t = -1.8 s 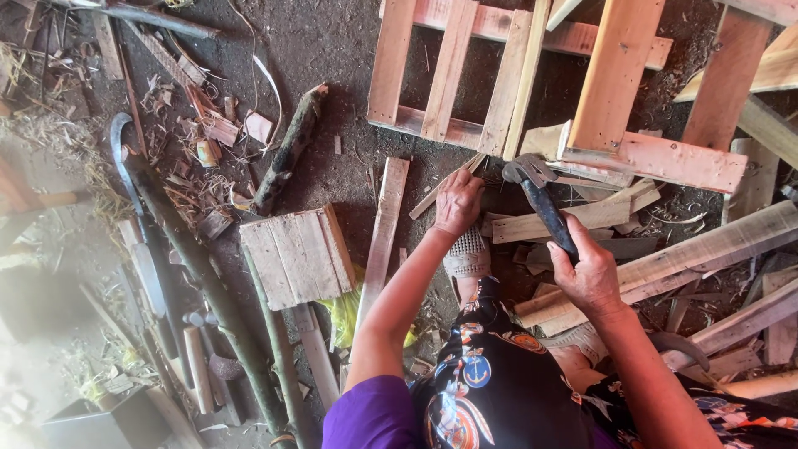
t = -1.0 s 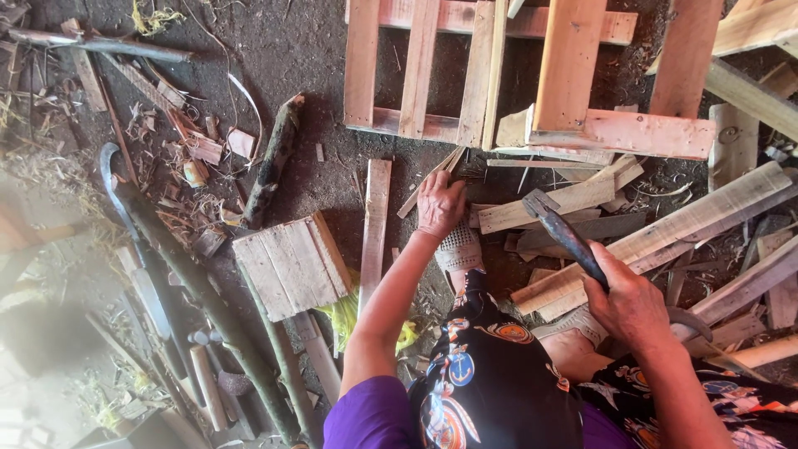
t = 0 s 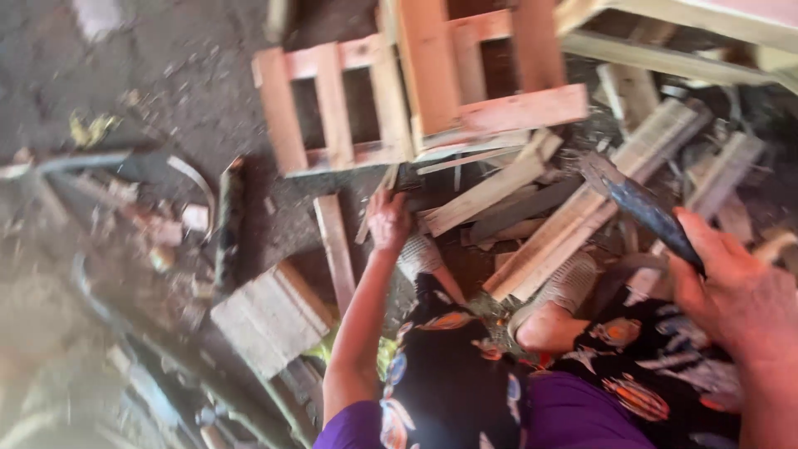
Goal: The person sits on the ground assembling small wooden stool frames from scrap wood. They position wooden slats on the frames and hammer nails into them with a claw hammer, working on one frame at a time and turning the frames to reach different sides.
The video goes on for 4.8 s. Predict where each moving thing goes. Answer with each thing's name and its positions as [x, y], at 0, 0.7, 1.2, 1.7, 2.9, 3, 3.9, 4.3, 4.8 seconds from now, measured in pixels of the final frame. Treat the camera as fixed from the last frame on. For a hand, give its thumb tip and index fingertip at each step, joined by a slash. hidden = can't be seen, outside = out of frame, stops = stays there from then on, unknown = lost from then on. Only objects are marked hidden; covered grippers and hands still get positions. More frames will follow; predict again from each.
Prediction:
claw hammer with black handle: [651, 215] outside outside outside outside outside [539, 201] [471, 201] [463, 195]
left hand: [403, 204]/[404, 193] [453, 228]/[458, 213] outside outside outside outside [602, 186]/[596, 162] [528, 190]/[524, 175] [513, 189]/[513, 177]
right hand: [680, 260]/[681, 209] outside outside outside unknown

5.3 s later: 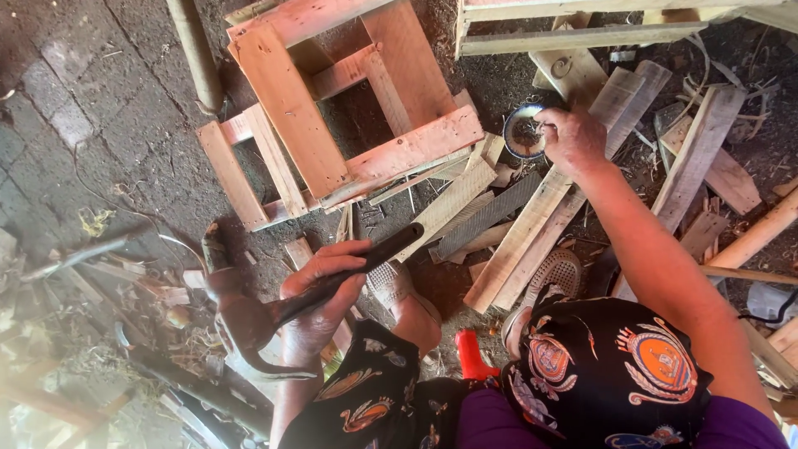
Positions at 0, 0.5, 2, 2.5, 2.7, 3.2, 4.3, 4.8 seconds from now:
claw hammer with black handle: [309, 297] [307, 293] [297, 304] [247, 288] [256, 252] [267, 231] [304, 175] [303, 168]
left hand: [366, 275]/[364, 263] [365, 273]/[362, 262] [309, 291]/[304, 253] [227, 278]/[249, 249] [228, 282]/[230, 260] [274, 248]/[277, 247] [243, 111]/[241, 110] [248, 116]/[248, 114]
right hand: [545, 131]/[537, 119] [538, 131]/[534, 124] [336, 296]/[323, 295] [259, 306]/[258, 303] [250, 280]/[251, 273] [260, 249]/[259, 242] [305, 192]/[302, 167] [304, 184]/[303, 156]

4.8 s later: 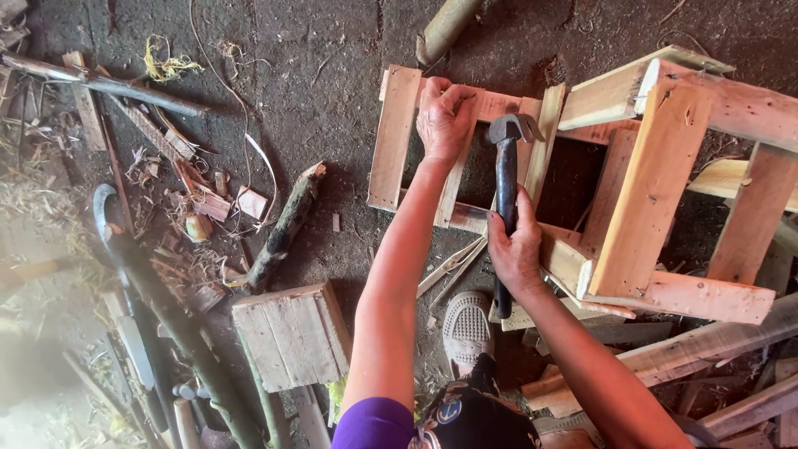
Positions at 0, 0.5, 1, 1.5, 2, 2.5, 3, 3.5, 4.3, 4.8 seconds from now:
claw hammer with black handle: [506, 197] [507, 173] [495, 152] [487, 151] [490, 152] [494, 157] [493, 151] [487, 138] [501, 128] [499, 123]
left hand: [471, 97]/[472, 95] [471, 97]/[471, 95] [471, 99]/[472, 97] [469, 101]/[471, 97] [469, 100]/[472, 97] [465, 115]/[460, 104] [461, 118]/[454, 113] stops
right hand: [496, 213]/[514, 186] [494, 188]/[518, 160] [484, 173]/[513, 137] [481, 172]/[505, 136] [482, 173]/[505, 134] [485, 176]/[512, 138] [485, 175]/[509, 141] [480, 154]/[504, 113] [491, 147]/[517, 105] [489, 147]/[512, 104]

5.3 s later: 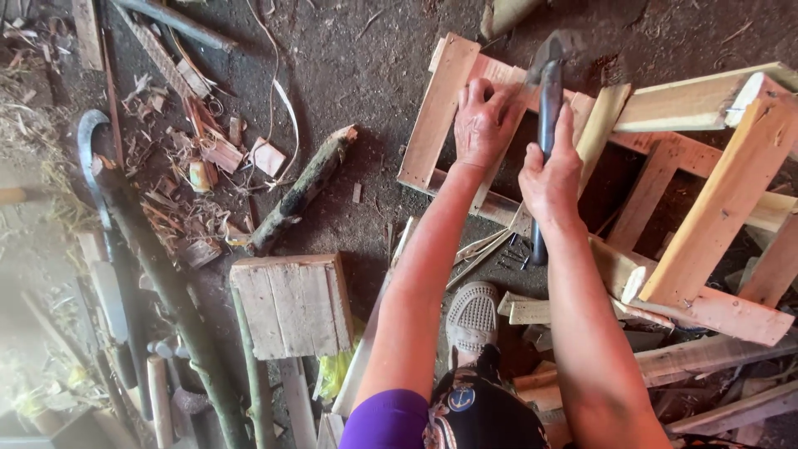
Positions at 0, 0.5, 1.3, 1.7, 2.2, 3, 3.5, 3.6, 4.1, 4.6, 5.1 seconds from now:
claw hammer with black handle: [547, 128] [544, 134] [534, 144] [544, 133] [544, 142] [594, 305] [529, 274] [527, 274] [530, 265] [521, 263] [535, 263]
left hand: [519, 102]/[516, 87] [517, 104]/[512, 86] [516, 103]/[511, 85] [517, 106]/[513, 85] [519, 105]/[513, 85] [497, 166]/[479, 133] [473, 189]/[465, 174] [474, 192]/[461, 182] [467, 198]/[454, 199] stops
right hand: [558, 125]/[562, 132] [537, 147]/[565, 103] [528, 151]/[559, 105] [534, 150]/[564, 110] [533, 162]/[564, 118] [585, 340]/[624, 298] [527, 301]/[539, 267] [525, 295]/[536, 262] [527, 287]/[537, 254] [521, 280]/[526, 248] [532, 283]/[542, 248]

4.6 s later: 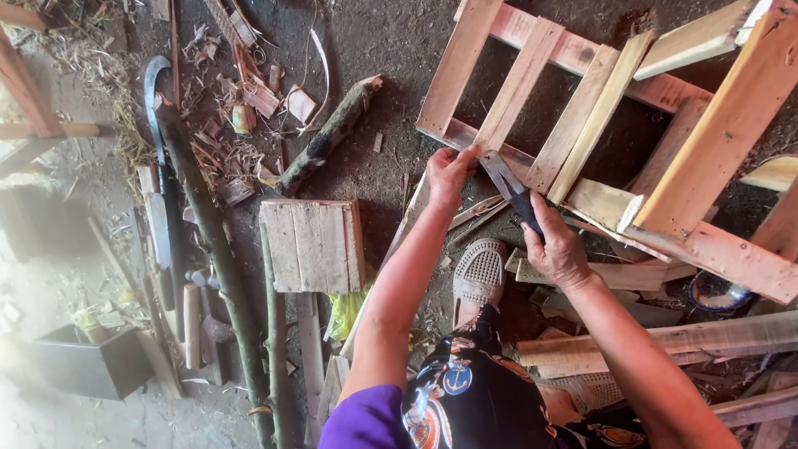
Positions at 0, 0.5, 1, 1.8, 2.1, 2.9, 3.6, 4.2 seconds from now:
claw hammer with black handle: [524, 206] [535, 203] [548, 214] [567, 277] [570, 284] [642, 355] stops
small wooden chair frame: [642, 150] [642, 150] [642, 150] [642, 150] [642, 150] [668, 135] [691, 136] [707, 136]
left hand: [476, 146]/[465, 150] [475, 145]/[464, 151] [484, 152]/[475, 153] [478, 148]/[474, 154] [466, 136]/[444, 144] [460, 117]/[444, 129] [466, 105]/[460, 121] [462, 85]/[451, 98]
right hand: [523, 225]/[530, 191] [532, 226]/[544, 189] [541, 238]/[556, 203] [563, 300]/[571, 265] [568, 311]/[575, 276] [651, 372]/[639, 332] [796, 277]/outside outside

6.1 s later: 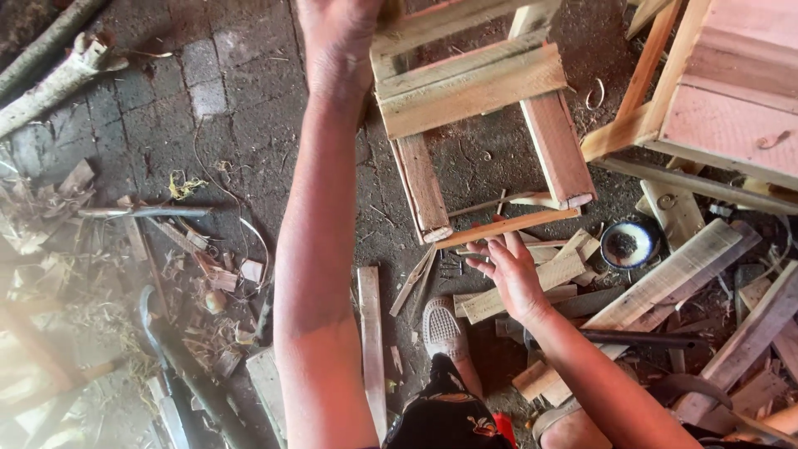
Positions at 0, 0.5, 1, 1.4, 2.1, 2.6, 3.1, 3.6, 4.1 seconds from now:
short flat wooden slat: [536, 282] [536, 282] [536, 282] [536, 282] [536, 282] [525, 290] [554, 303] [484, 174] [483, 143]
right hand: [490, 243]/[492, 216] [494, 283]/[487, 290] [565, 113]/[581, 72] [543, 120]/[562, 71] [638, 331]/[616, 313] [723, 318]/[699, 305] [751, 306]/[734, 282] [709, 293]/[686, 262] [698, 286]/[678, 255]

